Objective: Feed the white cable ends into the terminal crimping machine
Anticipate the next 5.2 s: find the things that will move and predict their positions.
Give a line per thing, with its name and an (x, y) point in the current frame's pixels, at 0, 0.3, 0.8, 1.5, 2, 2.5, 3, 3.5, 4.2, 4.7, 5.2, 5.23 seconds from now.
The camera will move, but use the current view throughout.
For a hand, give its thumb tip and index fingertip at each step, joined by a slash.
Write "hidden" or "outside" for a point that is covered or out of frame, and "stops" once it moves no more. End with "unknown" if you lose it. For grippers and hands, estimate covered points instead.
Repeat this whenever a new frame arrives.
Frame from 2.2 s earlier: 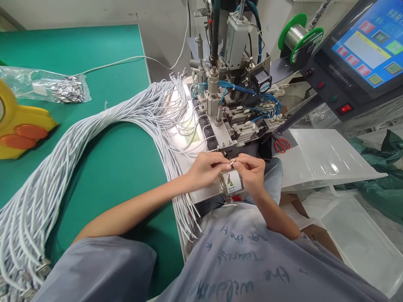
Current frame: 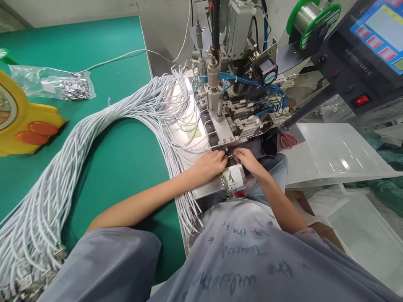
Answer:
white cable: (229, 156) (227, 157) (221, 145) hidden hidden hidden hidden hidden hidden hidden hidden hidden
white cable: hidden hidden (194, 207) (231, 170) (225, 152) (222, 147) (225, 150) (231, 154) (231, 154) (230, 156) (226, 157) (226, 158)
left hand: (220, 163)/(223, 160) (215, 164)/(214, 166) (210, 153)/(213, 152) (231, 166)/(232, 171) (224, 152)/(228, 157) (223, 149)/(224, 151) (221, 150)/(221, 153) (220, 159)/(225, 158) (222, 160)/(229, 156) (220, 162)/(222, 160) (215, 163)/(215, 166) (215, 163)/(215, 167)
right hand: (231, 152)/(236, 158) (234, 150)/(238, 156) (201, 209)/(200, 211) (235, 163)/(242, 163) (228, 152)/(229, 151) (227, 146)/(224, 149) (228, 150)/(226, 154) (237, 153)/(234, 154) (235, 154)/(233, 157) (232, 152)/(236, 158) (237, 150)/(240, 156) (239, 149)/(241, 155)

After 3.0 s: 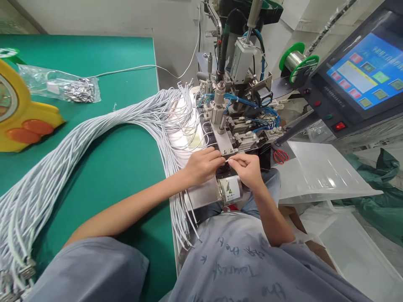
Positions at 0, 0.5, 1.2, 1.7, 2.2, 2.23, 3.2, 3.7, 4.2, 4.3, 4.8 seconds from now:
white cable: (227, 160) (231, 165) (231, 165) (229, 167) (226, 168) (226, 168) (208, 161) hidden hidden hidden hidden
white cable: hidden hidden hidden hidden hidden hidden (200, 212) (232, 165) (229, 159) stops
left hand: (222, 160)/(222, 164) (219, 169)/(223, 169) (221, 171)/(227, 167) (219, 172)/(221, 171) (214, 174)/(213, 177) (214, 174)/(213, 177) (233, 180)/(224, 184) (227, 164)/(230, 163) stops
right hand: (229, 161)/(226, 164) (235, 165)/(232, 166) (233, 166)/(232, 168) (231, 163)/(234, 169) (235, 162)/(238, 168) (237, 161)/(239, 167) (204, 214)/(204, 216) (230, 165)/(233, 160) (230, 160)/(227, 163) (231, 159)/(227, 160) (228, 159)/(224, 161)

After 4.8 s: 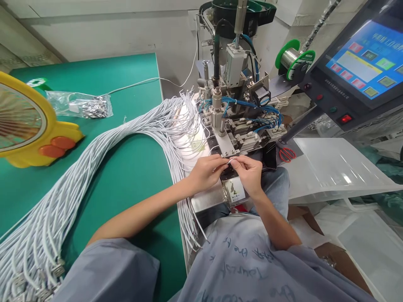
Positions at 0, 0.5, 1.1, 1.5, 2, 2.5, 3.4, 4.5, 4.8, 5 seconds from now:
white cable: (229, 161) (229, 163) (232, 167) (232, 166) (233, 167) (233, 167) (228, 170) hidden hidden hidden
left hand: (227, 164)/(231, 164) (227, 165)/(231, 168) (230, 170)/(230, 173) (222, 172)/(226, 172) (222, 173)/(230, 170) (226, 173)/(230, 170) (216, 173)/(216, 177) (233, 174)/(236, 175) stops
right hand: (230, 160)/(227, 162) (230, 162)/(227, 163) (233, 164)/(230, 165) (239, 165)/(235, 165) (236, 165)/(236, 168) (236, 165)/(236, 168) (243, 162)/(244, 169) (244, 170)/(241, 168) (238, 171)/(238, 170) (240, 170)/(236, 171)

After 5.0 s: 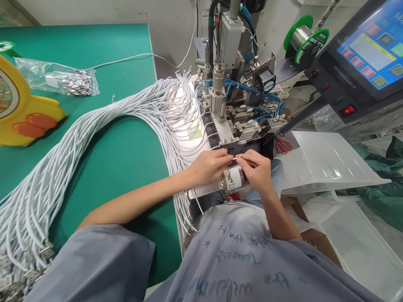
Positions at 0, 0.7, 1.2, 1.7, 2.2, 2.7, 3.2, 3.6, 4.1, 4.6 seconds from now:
white cable: (234, 159) (233, 157) (230, 157) (231, 157) (231, 156) (225, 158) (219, 148) hidden hidden hidden
white cable: hidden hidden hidden hidden hidden hidden (197, 200) (236, 170) (236, 160) (235, 160)
left hand: (229, 161)/(232, 163) (226, 157)/(229, 161) (218, 162)/(226, 157) (218, 163)/(230, 158) (222, 161)/(229, 157) (213, 163)/(212, 167) (209, 156)/(211, 157) (237, 170)/(236, 166) (230, 161)/(234, 164) (230, 162)/(235, 165)
right hand: (237, 159)/(233, 160) (235, 157)/(233, 162) (238, 154)/(235, 154) (234, 155)/(233, 157) (232, 153)/(233, 155) (233, 151)/(237, 158) (199, 209)/(201, 208) (234, 173)/(238, 172) (240, 159)/(237, 162) (237, 158)/(235, 164)

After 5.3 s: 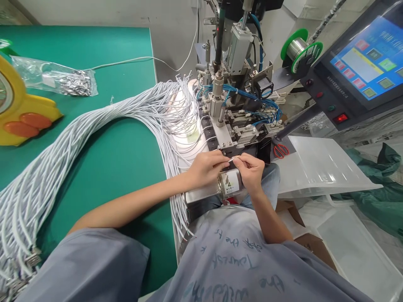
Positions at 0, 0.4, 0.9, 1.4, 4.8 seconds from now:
left hand: (229, 162)/(231, 164) (224, 158)/(225, 164) (228, 165)/(228, 167) (216, 165)/(223, 162) (235, 210)/(235, 208)
right hand: (233, 159)/(230, 163) (231, 162)/(229, 165) (233, 159)/(230, 160) (231, 159)/(231, 161) (216, 200)/(208, 204)

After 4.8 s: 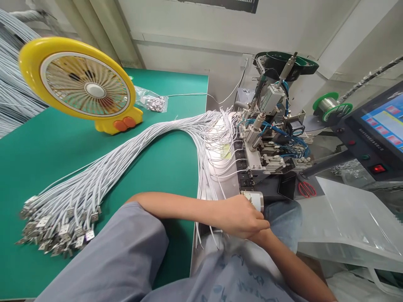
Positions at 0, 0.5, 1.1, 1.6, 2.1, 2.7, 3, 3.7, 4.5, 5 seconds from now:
white cable: hidden (251, 197) (262, 186) (259, 178) (258, 177) (257, 179) stops
left hand: (258, 228)/(258, 228) (246, 197)/(247, 196) (253, 183)/(254, 187) (256, 178)/(255, 182) (256, 179)/(257, 181) (249, 177)/(251, 181) (255, 179)/(253, 183) (249, 183)/(247, 184) (243, 183)/(253, 182) (246, 184)/(252, 182)
right hand: (237, 216)/(229, 217) (249, 204)/(249, 213) (266, 190)/(268, 184) (263, 178)/(259, 177) (261, 177)/(258, 181) (259, 180)/(258, 184) (260, 178)/(258, 182) (260, 180)/(256, 183) (257, 180)/(256, 183) (257, 178)/(256, 182)

